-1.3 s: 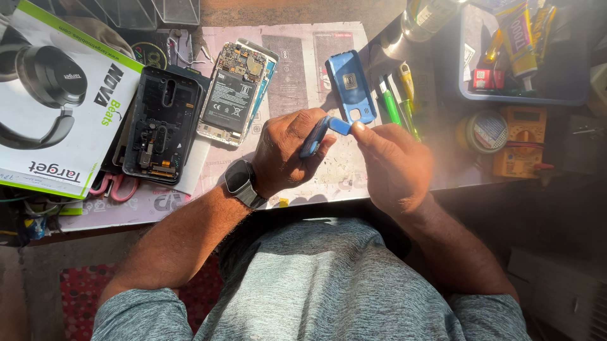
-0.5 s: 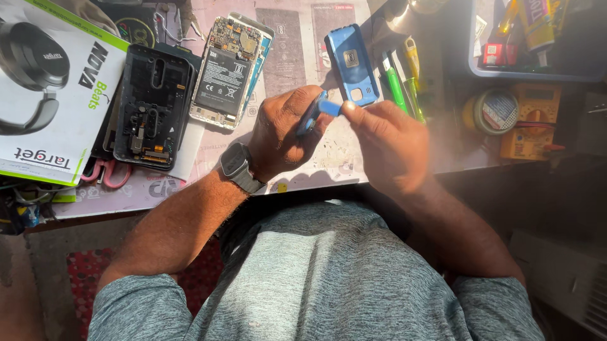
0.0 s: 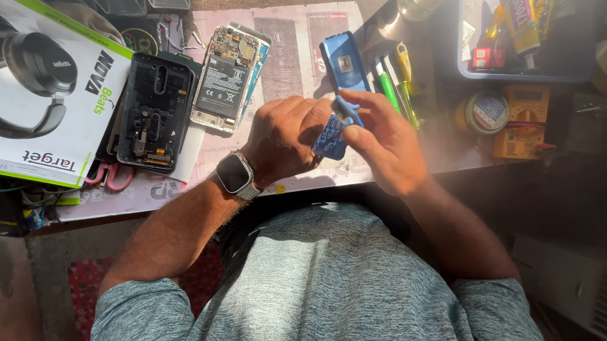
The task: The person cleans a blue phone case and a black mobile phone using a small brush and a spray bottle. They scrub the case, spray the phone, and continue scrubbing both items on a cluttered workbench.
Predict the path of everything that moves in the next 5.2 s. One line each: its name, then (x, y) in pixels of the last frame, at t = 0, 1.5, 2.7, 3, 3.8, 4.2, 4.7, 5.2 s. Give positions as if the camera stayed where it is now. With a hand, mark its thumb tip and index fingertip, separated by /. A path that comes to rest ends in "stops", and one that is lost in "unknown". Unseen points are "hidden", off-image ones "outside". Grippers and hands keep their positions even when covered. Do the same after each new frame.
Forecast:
blue toothbrush: (354, 116) (341, 138) (365, 100) (356, 98) (356, 111) (361, 114) (355, 120) (308, 155)
blue phone back cover: (345, 64) (345, 64) (296, 90) (316, 134) (318, 141) (320, 146) (315, 127) (290, 95)
black and blue keypad phone: (329, 137) (321, 154) (307, 170) stops
left hand: (327, 132)/(328, 104) (332, 163)/(343, 122) (275, 55)/(304, 32) (300, 87)/(345, 93) (313, 102)/(337, 126) (309, 100)/(346, 140) (302, 93)/(343, 108) (241, 65)/(316, 69)
right hand: (351, 135)/(348, 100) (349, 145)/(344, 128) (361, 116)/(360, 86) (364, 112)/(356, 91) (366, 125)/(359, 110) (370, 125)/(363, 108) (362, 138)/(354, 111) (320, 173)/(309, 148)

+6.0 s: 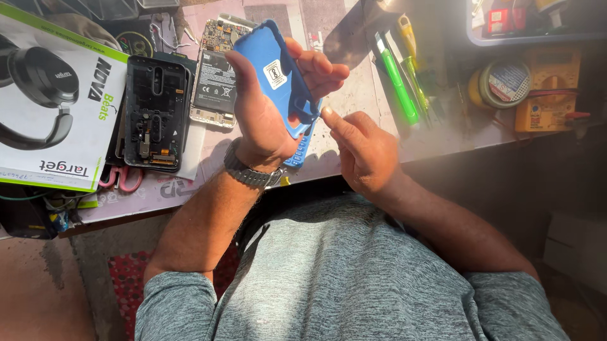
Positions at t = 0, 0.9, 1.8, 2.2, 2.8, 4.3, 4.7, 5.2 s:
blue toothbrush: (321, 115) (319, 132) (327, 117) (327, 124) (335, 101) (311, 133) (366, 104) (347, 94)
blue phone back cover: (278, 80) (286, 83) (288, 86) (290, 85) (315, 122) (269, 65) (290, 81) (319, 105)
left hand: (220, 58)/(296, 55) (232, 57)/(309, 65) (236, 60)/(310, 61) (245, 59)/(315, 62) (295, 84)/(339, 112) (236, 63)/(296, 70) (253, 68)/(328, 68) (339, 136)/(338, 130)
right hand: (341, 139)/(328, 114) (343, 140)/(320, 121) (345, 136)/(333, 116) (356, 137)/(328, 117) (359, 117)/(334, 93) (325, 140)/(316, 120) (365, 112)/(365, 86) (354, 108)/(348, 78)

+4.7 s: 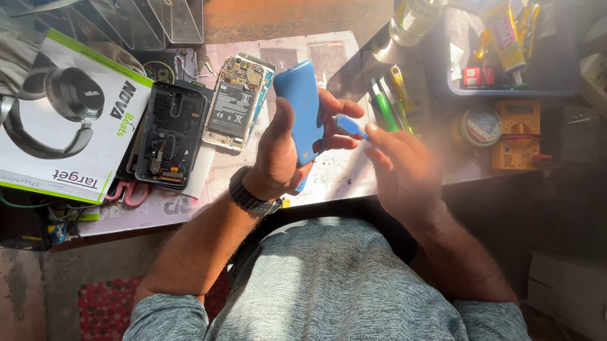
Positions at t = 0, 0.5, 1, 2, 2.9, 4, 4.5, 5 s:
blue toothbrush: (365, 135) (350, 126) (426, 100) (360, 116) (325, 138) (446, 55) (454, 26) (466, 13)
blue phone back cover: (302, 112) (321, 135) (342, 143) stops
black and blue keypad phone: (300, 186) (300, 186) (300, 186) (293, 150) (301, 157) (303, 148) (301, 189) (301, 189)
left hand: (274, 99)/(334, 103) (339, 162)/(338, 158) (350, 166)/(342, 122) (301, 151)/(286, 152) (318, 169)/(328, 120) (308, 165)/(308, 123) outside outside
right hand: (364, 142)/(365, 119) (354, 138)/(351, 112) (416, 108)/(420, 89) (356, 129)/(353, 113) (337, 149)/(327, 128) (448, 47)/(460, 11) (455, 21)/outside (458, 20)/outside

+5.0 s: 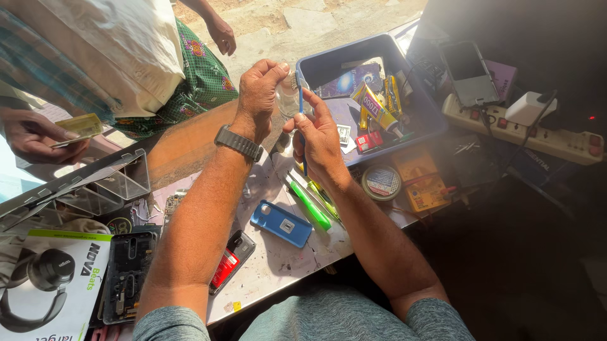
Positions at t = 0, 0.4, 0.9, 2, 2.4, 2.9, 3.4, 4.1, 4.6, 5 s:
blue toothbrush: (302, 109) (301, 112) (276, 182) (260, 226) (247, 196) (245, 197) (245, 197) (245, 197) (253, 196) (261, 227)
black and blue keypad phone: (230, 260) (230, 260) (213, 238) (197, 231) (204, 235) (209, 232) (206, 231) (130, 242) (152, 233) (156, 223)
red phone battery: (224, 269) (224, 269) (213, 242) (210, 240) (221, 245) (229, 245) (229, 244) (244, 203) stops
left hand: (285, 65)/(287, 71) (282, 63)/(283, 68) (238, 249)/(216, 217) (194, 224)/(221, 220) (203, 226)/(229, 222) (209, 227)/(236, 224) (208, 226)/(233, 221) (126, 239)/(163, 219) (154, 228)/(189, 205) (152, 223)/(192, 198)
right hand: (296, 115)/(300, 90) (297, 114)/(299, 89) (280, 188)/(275, 167) (268, 235)/(263, 223) (253, 198)/(253, 193) (226, 240)/(219, 224) (223, 245)/(217, 229) (233, 191)/(229, 188) (265, 203)/(271, 198) (275, 232)/(269, 225)

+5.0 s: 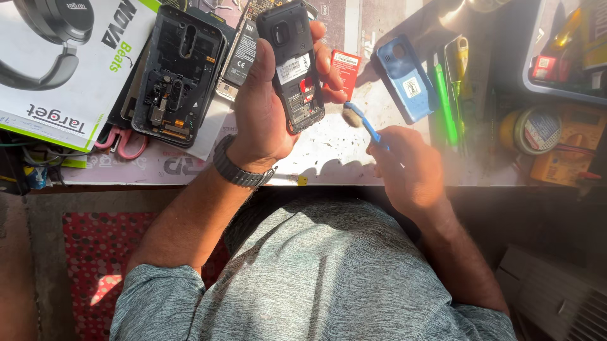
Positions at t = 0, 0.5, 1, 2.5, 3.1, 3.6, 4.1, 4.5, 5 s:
blue toothbrush: (377, 138) (367, 127) (380, 118) (491, 65) stops
black and blue keypad phone: (293, 68) (313, 65) (306, 58) (322, 16) (327, 16) (322, 18) (317, 14) (333, 23) (332, 9)
clear spray bottle: hidden hidden hidden outside outside outside (519, 4) (437, 156) (391, 132)
left hand: (252, 48)/(318, 38) (278, 60)/(331, 39) (268, 46)/(326, 33) outside outside outside outside outside outside
right hand: (378, 147)/(378, 136) (368, 138)/(363, 113) (366, 139)/(363, 114) outside outside outside (533, 1)/outside (467, 145)/outside (360, 134)/(394, 54)

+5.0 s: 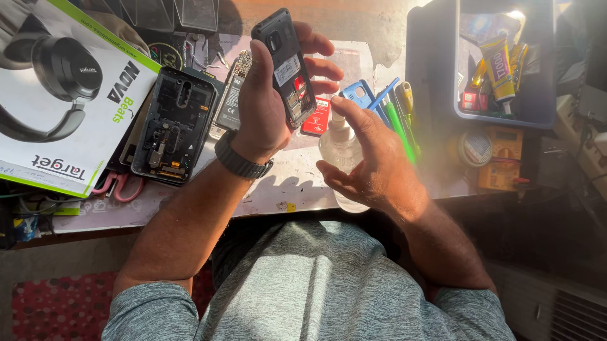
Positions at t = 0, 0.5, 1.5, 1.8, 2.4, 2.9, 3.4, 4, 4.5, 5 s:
blue toothbrush: (377, 100) (377, 100) (377, 100) (377, 100) (336, 104) (342, 102) (357, 102) (390, 100) (361, 110) (330, 109)
clear spray bottle: (343, 156) (358, 147) (390, 48) (398, 26) stops
left hand: (250, 46)/(308, 38) (256, 43)/(313, 38) (256, 42)/(307, 39) (255, 44)/(303, 38) (246, 47)/(299, 41) (236, 46)/(294, 36) (231, 47)/(295, 46) (247, 36)/(295, 48) (256, 46)/(303, 47) (245, 46)/(298, 51)
right hand: (321, 163)/(336, 98) (334, 149)/(369, 86) unknown

